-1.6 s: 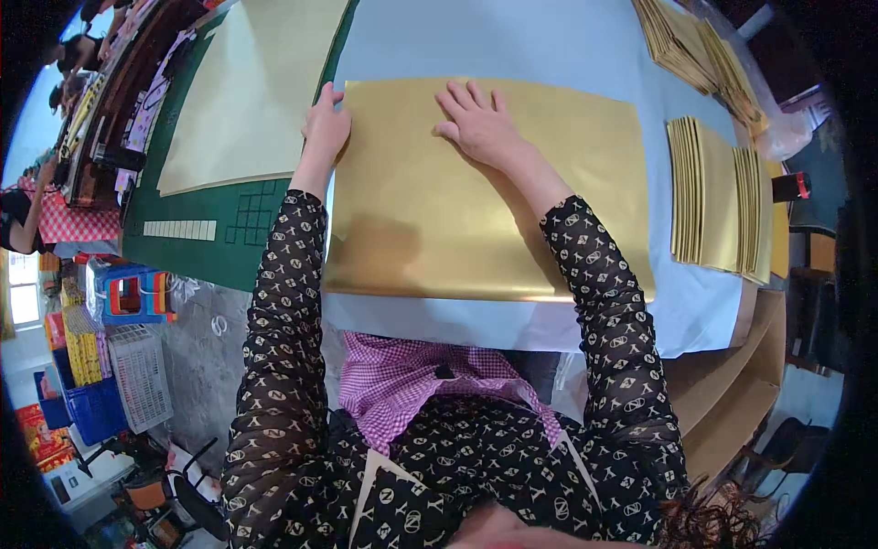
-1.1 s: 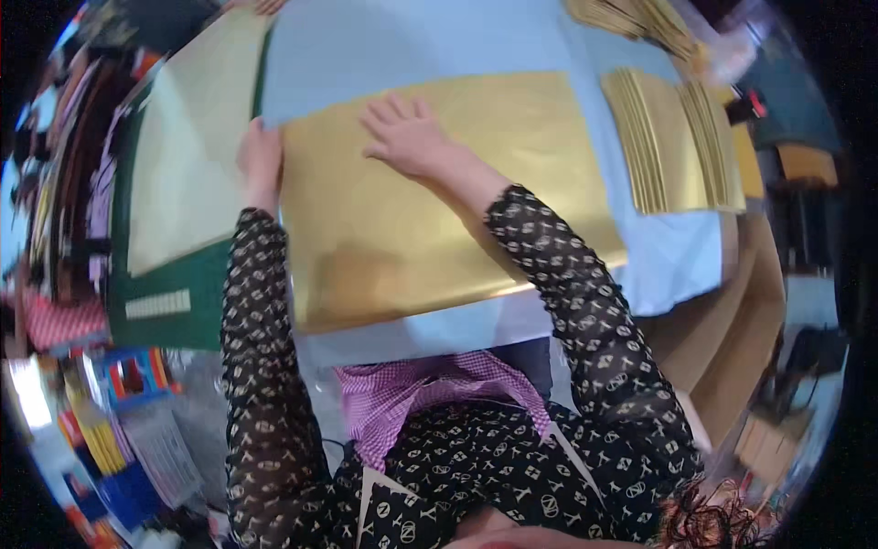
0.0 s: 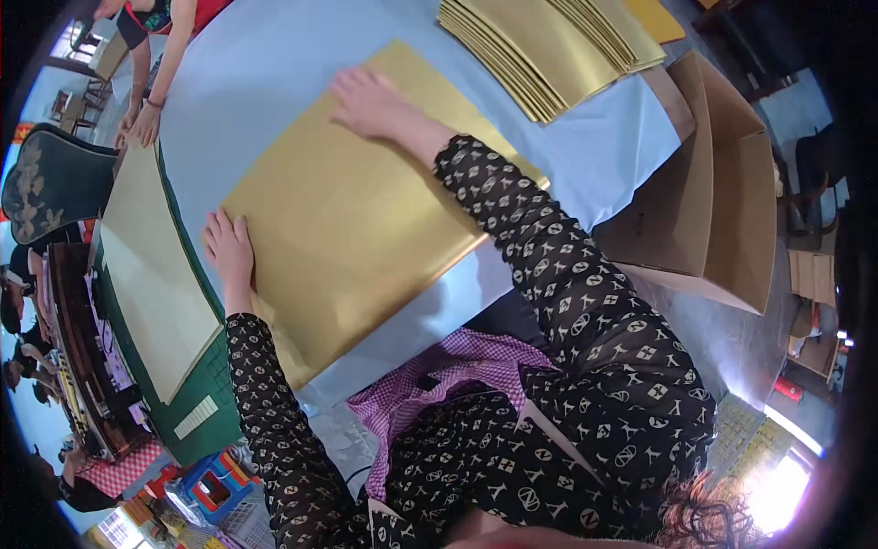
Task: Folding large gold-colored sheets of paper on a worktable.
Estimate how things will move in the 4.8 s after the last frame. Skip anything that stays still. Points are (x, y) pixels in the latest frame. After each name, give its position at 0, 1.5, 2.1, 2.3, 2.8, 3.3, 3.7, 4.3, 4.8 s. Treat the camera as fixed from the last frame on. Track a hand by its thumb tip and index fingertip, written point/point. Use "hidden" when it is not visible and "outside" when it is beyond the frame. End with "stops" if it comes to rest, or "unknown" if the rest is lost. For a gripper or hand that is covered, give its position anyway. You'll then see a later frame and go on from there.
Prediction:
large folded gold paper sheet: (364, 213) (367, 209) (361, 209) (365, 209) (351, 207) (343, 215) (350, 216) (352, 223) (359, 209)
left hand: (241, 217)/(219, 206) (246, 208)/(224, 199) (245, 205)/(220, 196) (240, 204)/(226, 199) (422, 170)/(376, 139) (422, 198)/(378, 169) (339, 273)/(297, 254) (304, 325)/(270, 307) unknown
right hand: (332, 117)/(334, 87) (429, 140)/(432, 103) (389, 126)/(383, 92) (399, 119)/(395, 86) (402, 113)/(393, 84) unknown

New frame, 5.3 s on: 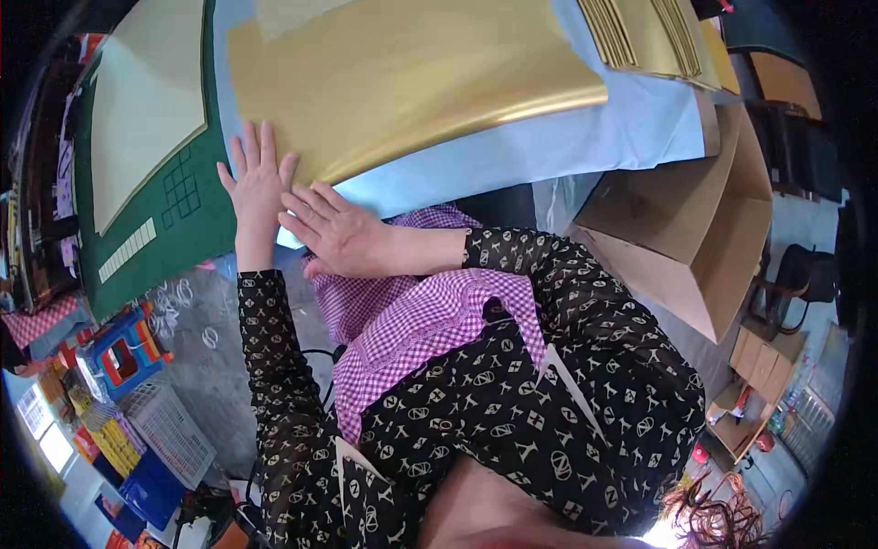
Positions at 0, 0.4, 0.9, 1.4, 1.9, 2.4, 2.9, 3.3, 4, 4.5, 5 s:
right hand: (309, 276)/(287, 213) (322, 259)/(314, 197) (398, 200)/(416, 138) (536, 137)/(568, 108) (546, 139)/(574, 109) (545, 131)/(570, 102) (553, 122)/(572, 95) (552, 119)/(572, 93) (552, 115)/(571, 91) (552, 116)/(570, 90) (329, 237)/(317, 187)

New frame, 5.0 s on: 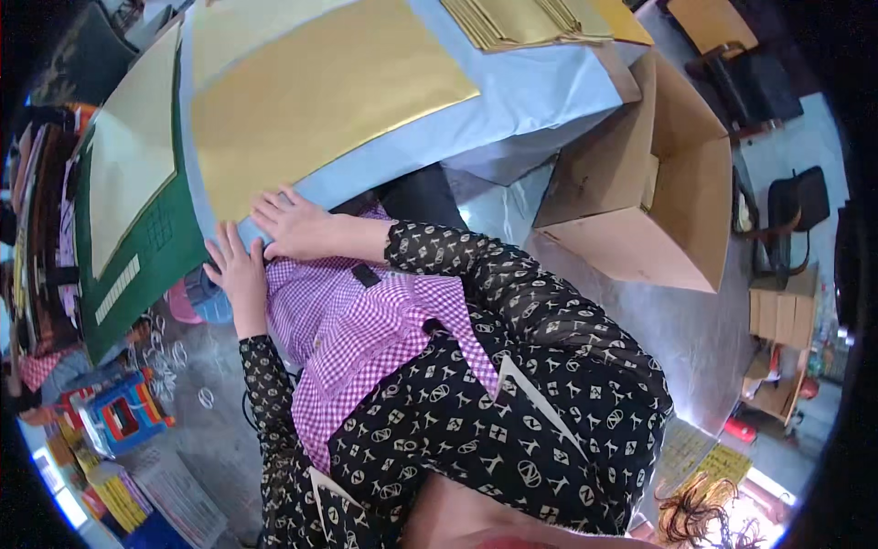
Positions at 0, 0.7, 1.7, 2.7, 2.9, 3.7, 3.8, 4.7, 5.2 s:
large folded gold paper sheet: (318, 96) (318, 91) (313, 98) (306, 99) (309, 97) (308, 96) (305, 101) (318, 105) (305, 110)
left hand: (254, 243)/(227, 225) (252, 240)/(225, 224) (256, 240)/(226, 224) (317, 191)/(283, 166) (271, 208)/(239, 190) (249, 217)/(248, 197) (252, 221)/(250, 201) (211, 139)/(200, 127) (211, 143)/(198, 125)
right hand: (272, 254)/(257, 211) (434, 113)/(456, 85) (425, 104)/(435, 75) (431, 94)/(438, 72) (431, 96)/(440, 71) (432, 99)/(440, 74) (435, 101)/(441, 78) (253, 98)/(250, 76) (232, 116)/(231, 89)

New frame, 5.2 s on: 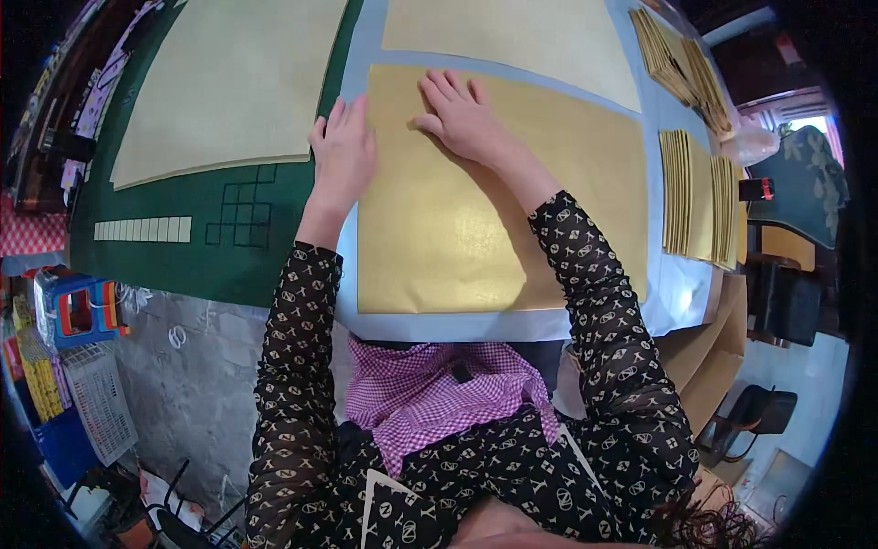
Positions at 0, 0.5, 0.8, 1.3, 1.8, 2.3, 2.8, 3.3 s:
left hand: (365, 132)/(362, 96) (368, 132)/(361, 94) (369, 132)/(362, 94) (368, 133)/(367, 103) (380, 152)/(376, 122) (369, 130)/(369, 101) (371, 132)/(372, 100) (389, 135)/(376, 101)

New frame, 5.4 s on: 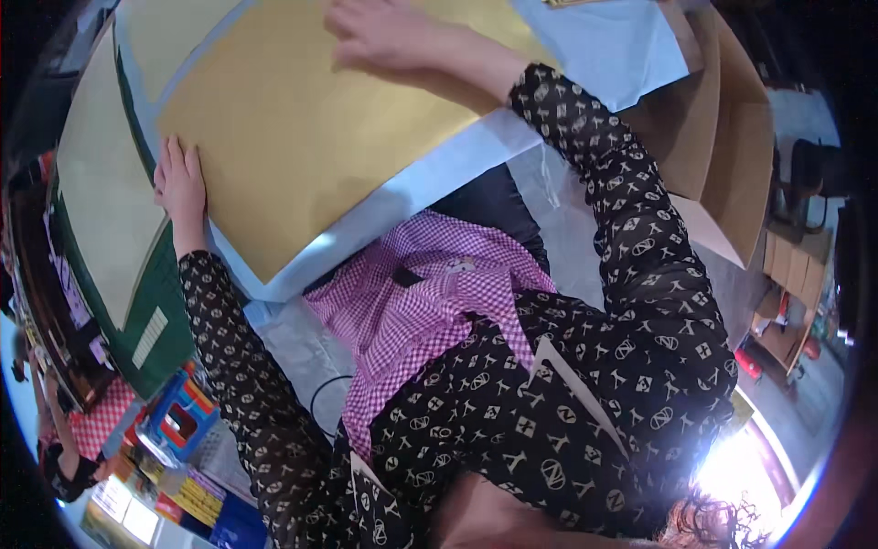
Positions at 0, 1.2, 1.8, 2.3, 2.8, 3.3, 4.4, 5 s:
large folded gold paper sheet: (343, 110) (349, 102) (320, 83) (320, 82) (319, 84) (326, 85) (334, 92) (333, 116)
left hand: (190, 151)/(170, 137) (196, 150)/(177, 137) (424, 112)/(377, 73) (406, 139)/(362, 102) (294, 219)/(246, 208) (316, 241)/(257, 214) (318, 251)/(313, 220) (333, 268)/(322, 242)
right hand: (346, 58)/(349, 21) (419, 48)/(423, 10) (439, 42)/(442, 6) (436, 40)/(441, 3) (426, 39)/(431, 1) (434, 42)/(440, 3) (440, 56)/(445, 12) (428, 69)/(415, 24)

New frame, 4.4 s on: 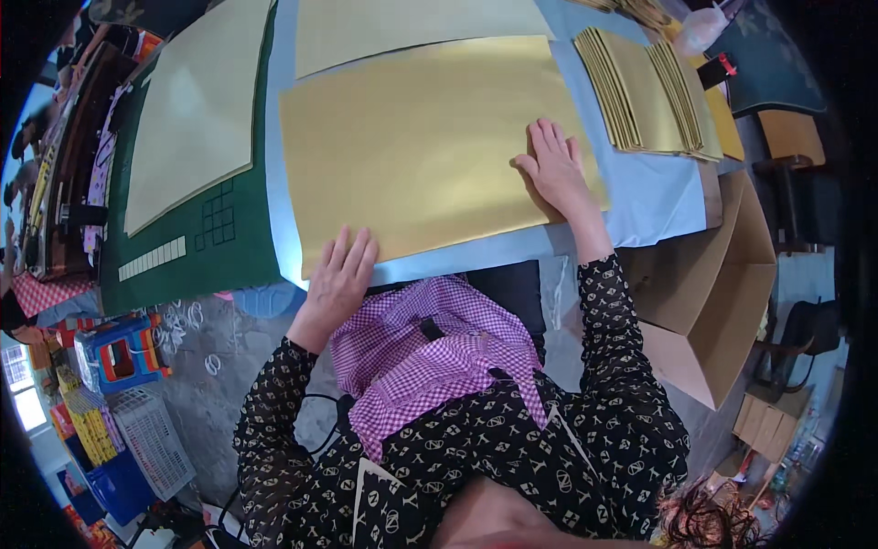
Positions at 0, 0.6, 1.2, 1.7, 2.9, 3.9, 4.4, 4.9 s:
large folded gold paper sheet: (436, 148) (427, 167) (430, 169) (424, 168) (426, 170) (430, 171) (422, 165) (433, 168)
left hand: (360, 269)/(370, 240) (367, 289)/(369, 262) (283, 142)/(278, 124) (282, 139)/(275, 118) (288, 143)/(292, 117) (279, 141)/(282, 119) (283, 133)/(286, 114) (276, 137)/(280, 118)
right hand: (521, 158)/(538, 125) (512, 164)/(515, 125) (364, 126)/(360, 92) (341, 128)/(341, 91) (337, 129)/(340, 91) (435, 88)/(448, 60) (519, 74)/(539, 67) (396, 131)/(403, 103)

